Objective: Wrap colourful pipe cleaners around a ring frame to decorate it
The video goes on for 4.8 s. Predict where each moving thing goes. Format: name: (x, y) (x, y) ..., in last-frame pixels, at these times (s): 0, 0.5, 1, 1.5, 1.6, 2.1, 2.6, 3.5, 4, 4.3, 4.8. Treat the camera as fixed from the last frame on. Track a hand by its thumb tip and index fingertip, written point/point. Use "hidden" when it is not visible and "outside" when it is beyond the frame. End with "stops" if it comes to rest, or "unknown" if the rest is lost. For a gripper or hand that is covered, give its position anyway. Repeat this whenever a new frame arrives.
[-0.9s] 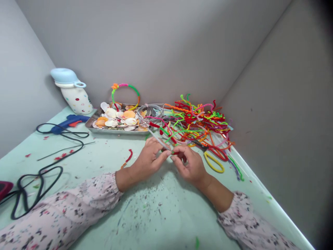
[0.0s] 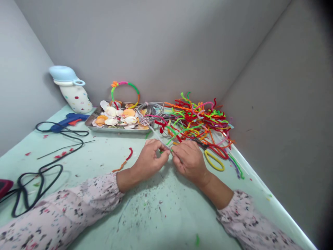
thin silver ring frame, partly wrapped: (164, 138) (167, 139) (169, 141) (170, 141) (170, 141) (170, 142) (169, 142) (171, 142) (174, 143) stops
green pipe cleaner: (172, 138) (165, 149) (165, 138) (139, 140) (139, 140) (139, 139) (139, 138) (169, 139) (157, 134) (157, 135) (149, 120)
left hand: (167, 151)/(165, 155) (170, 152)/(169, 153) (167, 151)/(167, 154) (167, 150)/(172, 153) (167, 150)/(171, 154) (169, 151)/(169, 153) (167, 151)/(168, 153) (169, 149)/(170, 142) (170, 150)/(175, 148) (170, 149)/(174, 149) (169, 150)/(173, 151)

